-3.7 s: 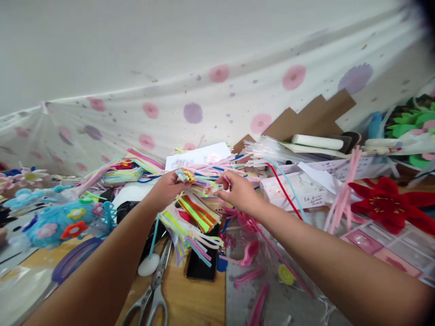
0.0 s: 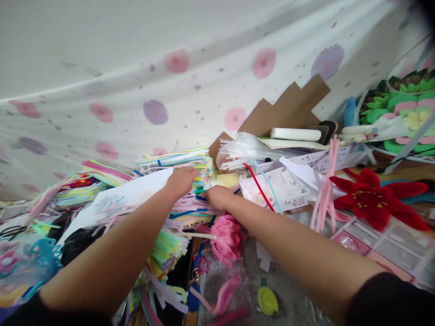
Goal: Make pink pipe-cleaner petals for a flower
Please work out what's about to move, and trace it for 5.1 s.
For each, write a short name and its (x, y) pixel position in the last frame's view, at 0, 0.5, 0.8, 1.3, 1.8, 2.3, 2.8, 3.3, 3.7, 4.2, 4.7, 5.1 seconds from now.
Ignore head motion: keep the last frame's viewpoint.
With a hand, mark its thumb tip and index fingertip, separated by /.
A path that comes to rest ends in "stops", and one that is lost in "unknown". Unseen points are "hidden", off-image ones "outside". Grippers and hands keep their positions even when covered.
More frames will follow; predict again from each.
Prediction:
single dark pink pipe cleaner: hidden hidden hidden hidden hidden (273, 236) (247, 175) hidden hidden hidden outside outside
bunch of light pink pipe cleaners: hidden hidden hidden hidden (189, 180) (204, 183) (208, 185) (295, 247) hidden hidden outside outside
single mint green pipe cleaner: hidden hidden hidden hidden hidden hidden hidden (274, 323) hidden hidden outside (257, 317)
left hand: (191, 179)/(199, 174) (176, 181)/(183, 179) (175, 191)/(183, 184) (180, 195)/(191, 175) unknown
right hand: (205, 202)/(205, 198) (204, 182)/(203, 180) (196, 189)/(196, 187) (196, 189)/(200, 190) (196, 187)/(198, 188) (218, 184)/(224, 189) (293, 168)/(322, 173) unknown

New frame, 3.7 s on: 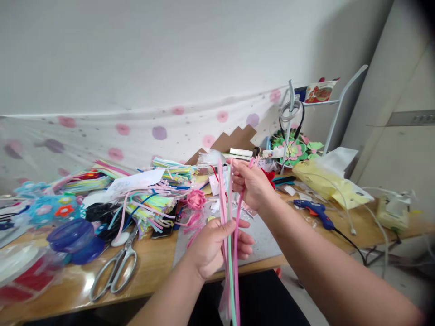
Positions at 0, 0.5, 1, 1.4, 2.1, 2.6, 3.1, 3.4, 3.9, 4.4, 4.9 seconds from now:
single dark pink pipe cleaner: (237, 231) (230, 240) (211, 249) (202, 242) (155, 240) (201, 237) (258, 201) (288, 220) (286, 224) (234, 232) (231, 228)
bunch of light pink pipe cleaners: (225, 231) (221, 242) (202, 237) (191, 232) (147, 234) (195, 221) (220, 193) (231, 181) (248, 174) stops
single mint green pipe cleaner: (230, 244) (223, 263) (216, 232) (204, 218) (176, 170) stops
left hand: (238, 218)/(245, 224) (224, 224)/(233, 237) (206, 221)/(210, 226) (191, 221)/(196, 234) (157, 219)/(163, 228) (202, 208)/(205, 216) unknown
right hand: (230, 161)/(230, 162) (227, 210)/(220, 209) (221, 201)/(221, 201) (205, 183)/(206, 185) (180, 171)/(180, 170) (197, 200)/(200, 207) (276, 178)/(274, 181) (295, 181)/(296, 182) (283, 188)/(280, 186) (228, 215)/(225, 217) (203, 183)/(200, 185)

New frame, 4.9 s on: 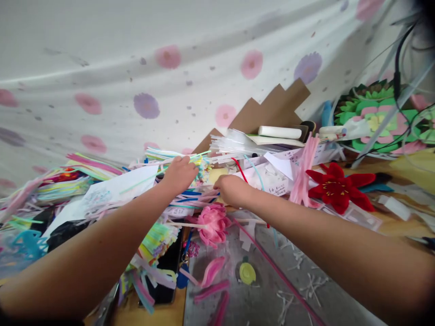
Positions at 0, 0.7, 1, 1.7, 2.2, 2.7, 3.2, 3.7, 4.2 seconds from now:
thick pastel pipe cleaner bundle with blue, pink and yellow strands: (180, 166) (170, 163) (170, 165) (172, 166) (177, 167) stops
left hand: (193, 174)/(195, 177) (164, 159)/(165, 160) (159, 157)/(160, 150) (151, 168)/(160, 150) (175, 163)/(180, 149) (157, 173)/(154, 183) (152, 179)/(158, 177) (144, 191)/(154, 195) (148, 196)/(156, 193)
right hand: (222, 193)/(217, 194) (202, 174)/(195, 169) (195, 172)/(194, 165) (196, 178)/(194, 169) (179, 201)/(169, 180) (199, 177)/(200, 171) (194, 183)/(196, 178) (161, 192)/(163, 189) (156, 188)/(161, 187)

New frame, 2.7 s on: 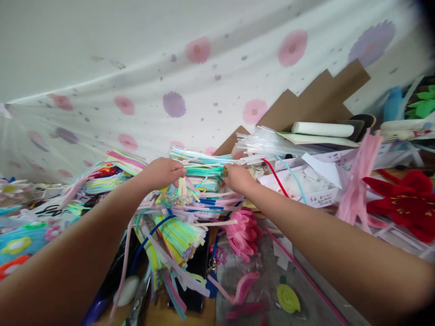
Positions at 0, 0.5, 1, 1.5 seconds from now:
left hand: (185, 171)/(181, 181) (179, 177)/(184, 175) (172, 188)/(180, 192) (176, 194)/(182, 190)
right hand: (224, 176)/(225, 170) (219, 182)/(221, 177) (187, 190)/(189, 187) (182, 185)/(186, 184)

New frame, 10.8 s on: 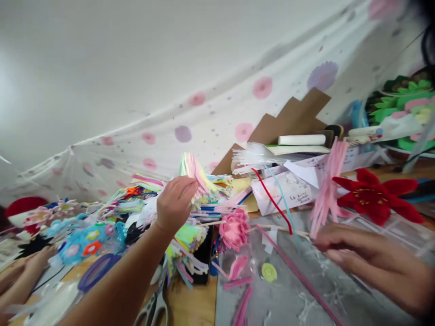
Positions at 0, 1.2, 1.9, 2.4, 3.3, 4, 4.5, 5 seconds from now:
thick pastel pipe cleaner bundle with blue, pink and yellow strands: (192, 179) outside outside outside outside outside outside (194, 184)
left hand: (189, 193)/(199, 186) outside outside unknown

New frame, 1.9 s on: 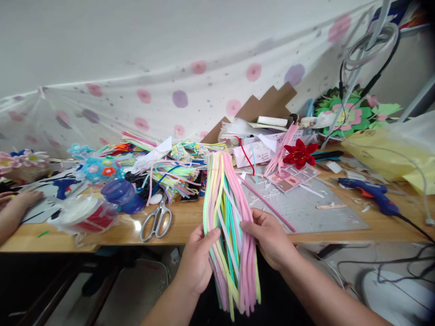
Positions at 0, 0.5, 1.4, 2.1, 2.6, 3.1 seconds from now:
thick pastel pipe cleaner bundle with blue, pink and yellow strands: (230, 231) (231, 227) (240, 237) (233, 235) (242, 195) (190, 137)
left hand: (224, 229)/(224, 219) (232, 240)/(230, 226) (226, 240)/(229, 234) (231, 240)/(227, 236) (183, 195)/(188, 196) (168, 199)/(172, 197)
right hand: (239, 224)/(238, 221) (227, 239)/(226, 221) (232, 236)/(234, 224) (242, 239)/(232, 227) (232, 189)/(236, 181) (186, 133)/(187, 128)

